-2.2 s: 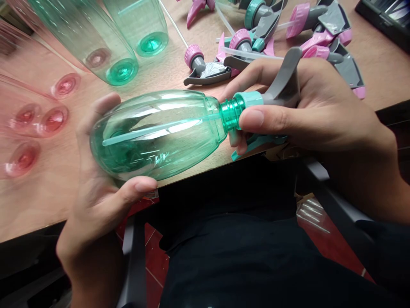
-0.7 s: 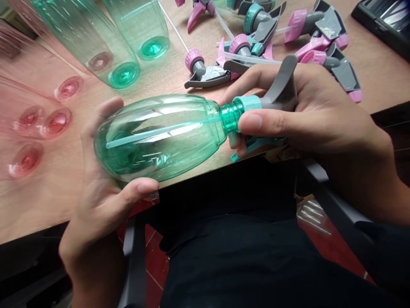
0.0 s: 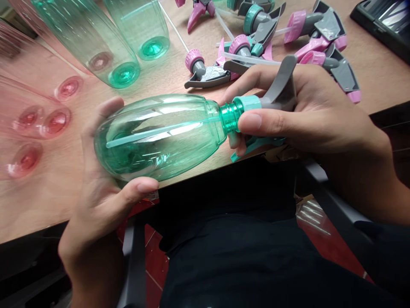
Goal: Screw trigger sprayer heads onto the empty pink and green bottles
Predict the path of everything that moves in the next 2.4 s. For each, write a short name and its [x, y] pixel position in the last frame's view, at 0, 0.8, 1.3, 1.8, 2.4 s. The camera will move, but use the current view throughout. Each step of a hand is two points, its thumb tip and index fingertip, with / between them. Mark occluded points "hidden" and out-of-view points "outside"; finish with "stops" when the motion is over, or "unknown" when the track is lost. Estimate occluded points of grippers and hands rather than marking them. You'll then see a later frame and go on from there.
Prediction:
left hand: [161, 181]/[131, 97] [168, 209]/[125, 104] [170, 199]/[125, 100] [169, 200]/[129, 101] [163, 207]/[120, 100]

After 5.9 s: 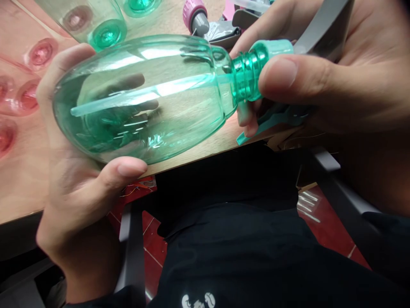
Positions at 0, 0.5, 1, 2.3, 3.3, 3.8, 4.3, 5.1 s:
translucent green bottle: hidden hidden [151, 101] [150, 109] [156, 112] [157, 107] [154, 109] [156, 106]

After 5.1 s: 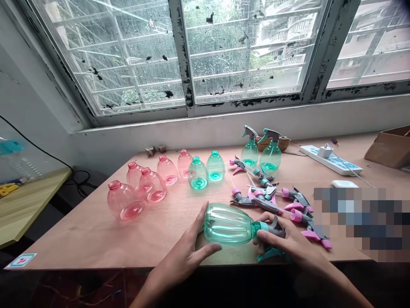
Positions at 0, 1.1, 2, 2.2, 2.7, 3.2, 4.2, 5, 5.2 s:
left hand: [217, 244]/[206, 204] [222, 255]/[207, 207] stops

